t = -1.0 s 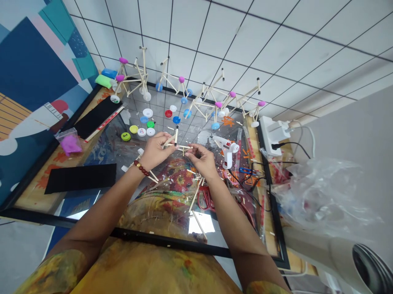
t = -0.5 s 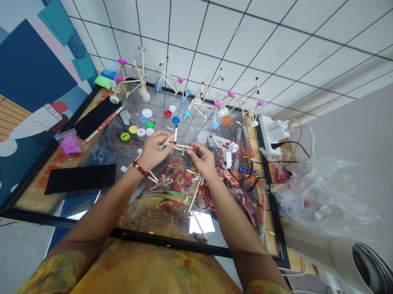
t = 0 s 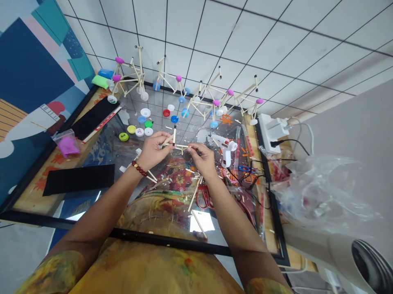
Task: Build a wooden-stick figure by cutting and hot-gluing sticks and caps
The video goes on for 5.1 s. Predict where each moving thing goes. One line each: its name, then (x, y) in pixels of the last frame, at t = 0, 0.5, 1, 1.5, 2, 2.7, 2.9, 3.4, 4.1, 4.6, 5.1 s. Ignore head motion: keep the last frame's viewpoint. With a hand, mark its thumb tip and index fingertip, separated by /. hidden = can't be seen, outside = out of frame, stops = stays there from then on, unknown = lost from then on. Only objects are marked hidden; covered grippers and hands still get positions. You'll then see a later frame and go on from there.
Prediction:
left hand: (174, 145)/(174, 145) (175, 145)/(174, 146) (176, 150)/(173, 137) (173, 147)/(174, 139) (172, 143)/(173, 144) (172, 143)/(173, 143) (172, 144)/(173, 144) (172, 143)/(173, 144) (172, 143)/(173, 145) (173, 146)/(172, 139) (174, 145)/(174, 146)
right hand: (189, 148)/(186, 147) (188, 148)/(185, 147) (188, 148)/(185, 148) (188, 148)/(185, 150) (186, 149)/(184, 152) (182, 156)/(182, 150) (182, 156)/(183, 154) (182, 154)/(184, 156) (186, 150)/(185, 154) (188, 149)/(185, 149) (187, 150)/(186, 149)

